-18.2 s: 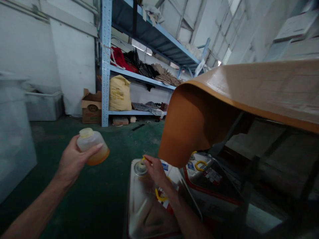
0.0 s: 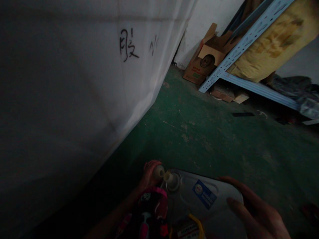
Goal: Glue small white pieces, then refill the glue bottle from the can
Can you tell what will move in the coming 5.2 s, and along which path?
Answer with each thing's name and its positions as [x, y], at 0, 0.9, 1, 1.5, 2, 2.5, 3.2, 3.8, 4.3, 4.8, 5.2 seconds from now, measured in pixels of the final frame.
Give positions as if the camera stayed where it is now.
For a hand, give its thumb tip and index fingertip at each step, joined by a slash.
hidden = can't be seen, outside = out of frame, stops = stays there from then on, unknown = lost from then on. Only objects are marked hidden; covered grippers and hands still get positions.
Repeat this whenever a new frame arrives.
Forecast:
translucent plastic glue bottle: [159, 173] [156, 173] [156, 173] [154, 174] [154, 175] stops
large square metal glue can with yellow handle: hidden [194, 208] [193, 207] [190, 206] [188, 206] stops
left hand: [161, 177]/[160, 165] [159, 178]/[158, 165] [158, 178]/[158, 165] [158, 179]/[157, 165] [157, 179]/[156, 166] [156, 180]/[154, 167] stops

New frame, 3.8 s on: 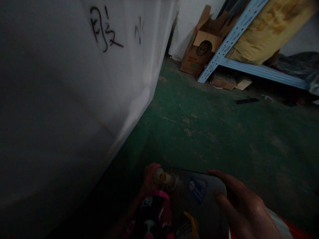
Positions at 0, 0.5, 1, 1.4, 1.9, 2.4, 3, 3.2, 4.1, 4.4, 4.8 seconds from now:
right hand: [215, 189]/[207, 174] [214, 189]/[207, 176] [216, 189]/[209, 176] [208, 184]/[205, 168] [216, 189]/[208, 175] [215, 190]/[209, 176] [213, 189]/[206, 174] stops

